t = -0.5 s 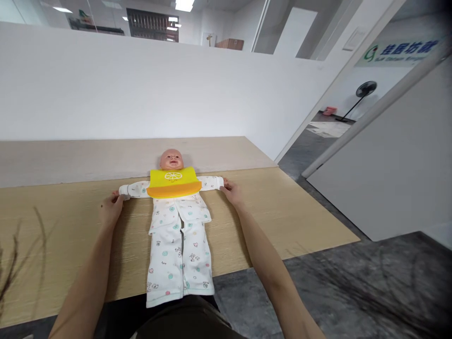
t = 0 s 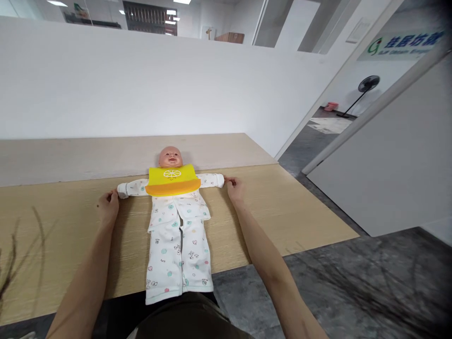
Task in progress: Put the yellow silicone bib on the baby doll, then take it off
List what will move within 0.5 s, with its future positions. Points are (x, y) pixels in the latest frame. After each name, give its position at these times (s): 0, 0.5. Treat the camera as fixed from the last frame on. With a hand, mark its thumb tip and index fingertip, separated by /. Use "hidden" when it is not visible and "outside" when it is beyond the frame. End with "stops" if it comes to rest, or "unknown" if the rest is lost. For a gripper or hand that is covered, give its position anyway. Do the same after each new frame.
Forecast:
right hand: (229, 181)/(225, 180) (204, 168)/(203, 166)

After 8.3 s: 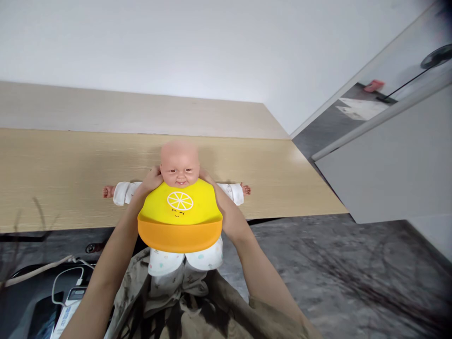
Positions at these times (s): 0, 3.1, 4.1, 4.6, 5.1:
yellow silicone bib with orange pocket: (180, 215) (184, 299) outside outside outside
baby doll in white pajamas: (182, 219) outside stops
left hand: (169, 176)/(172, 175) (145, 249)/(145, 249) outside outside (35, 329)/(56, 326)

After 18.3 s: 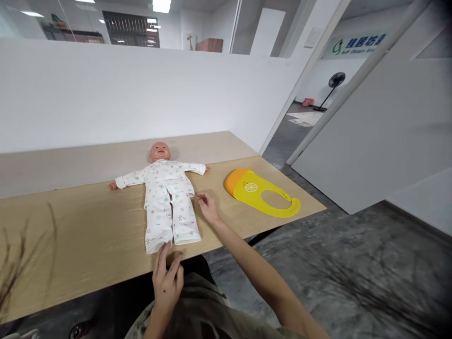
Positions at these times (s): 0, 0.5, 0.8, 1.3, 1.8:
left hand: (175, 265)/(183, 257) (187, 263)/(196, 246) (189, 265)/(197, 245) (189, 260)/(190, 240) (192, 256)/(189, 239)
right hand: (199, 199)/(197, 196) (207, 209)/(204, 206) (207, 210)/(203, 208) (206, 211)/(202, 210) (204, 211)/(200, 212)

